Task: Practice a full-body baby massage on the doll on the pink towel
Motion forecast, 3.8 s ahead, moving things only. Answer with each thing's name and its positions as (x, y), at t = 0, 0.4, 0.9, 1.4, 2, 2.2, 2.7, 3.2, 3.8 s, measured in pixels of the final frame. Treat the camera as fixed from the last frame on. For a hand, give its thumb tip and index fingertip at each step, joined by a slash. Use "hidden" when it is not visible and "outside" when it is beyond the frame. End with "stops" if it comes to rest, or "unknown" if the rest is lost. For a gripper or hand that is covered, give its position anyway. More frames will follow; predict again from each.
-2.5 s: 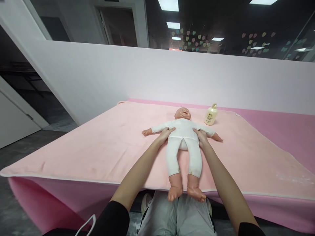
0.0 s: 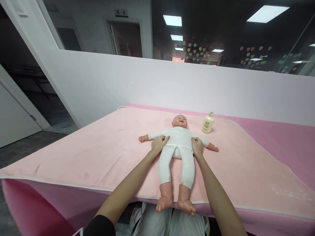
left hand: (170, 137)/(166, 144) (169, 136)/(166, 144) (169, 136)/(165, 144) (169, 137)/(165, 145) (175, 124)/(175, 124) (180, 124)/(180, 119) (181, 129)/(179, 119) (180, 128)/(181, 119) (180, 120)/(178, 115)
right hand: (193, 138)/(193, 142) (194, 138)/(193, 142) (193, 137)/(193, 142) (193, 138)/(192, 142) (193, 137)/(192, 142) (193, 137)/(192, 142) (189, 131)/(188, 135) (184, 120)/(184, 122) (184, 121)/(184, 123)

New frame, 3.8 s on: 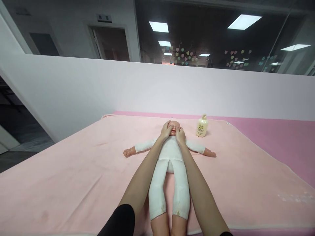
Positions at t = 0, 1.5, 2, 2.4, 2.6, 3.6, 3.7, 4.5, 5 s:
left hand: (172, 125)/(171, 120) (167, 125)/(168, 121) (167, 126)/(169, 122) (170, 125)/(168, 122) (167, 126)/(169, 122) (173, 124)/(169, 123) (172, 124)/(169, 123) (170, 131)/(168, 125) (173, 134)/(168, 126)

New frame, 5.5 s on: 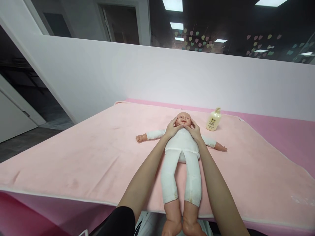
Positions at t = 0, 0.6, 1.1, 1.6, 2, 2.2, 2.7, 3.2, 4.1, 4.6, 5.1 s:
left hand: (183, 125)/(178, 116) (177, 122)/(178, 117) (183, 125)/(178, 117) (180, 124)/(177, 117) (178, 121)/(178, 117) (182, 123)/(178, 116) (180, 123)/(178, 116) (183, 125)/(178, 116) (177, 121)/(178, 116) stops
right hand: (185, 125)/(190, 118) (190, 123)/(190, 119) (185, 125)/(189, 119) (186, 125)/(190, 119) (188, 123)/(190, 119) (186, 124)/(190, 119) (187, 124)/(190, 119) (185, 124)/(190, 119) (192, 125)/(192, 118) unknown

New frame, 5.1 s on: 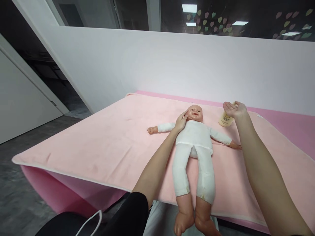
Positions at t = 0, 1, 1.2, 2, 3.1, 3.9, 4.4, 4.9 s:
baby doll in white bodysuit: (194, 142) (203, 155) (203, 155) (192, 141) stops

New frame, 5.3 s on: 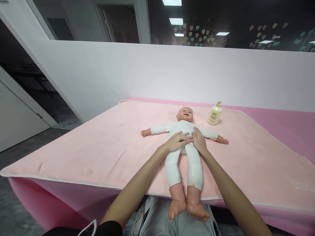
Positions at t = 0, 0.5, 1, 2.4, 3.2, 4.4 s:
left hand: (190, 141)/(195, 142) (190, 141)/(195, 137) (176, 130)/(175, 125) (175, 131)/(175, 126) (172, 130)/(172, 128) (171, 128)/(170, 124)
right hand: (192, 132)/(194, 128) (193, 132)/(193, 127) (181, 139)/(176, 137) (190, 134)/(192, 127) (195, 133)/(194, 131) (201, 132)/(203, 128)

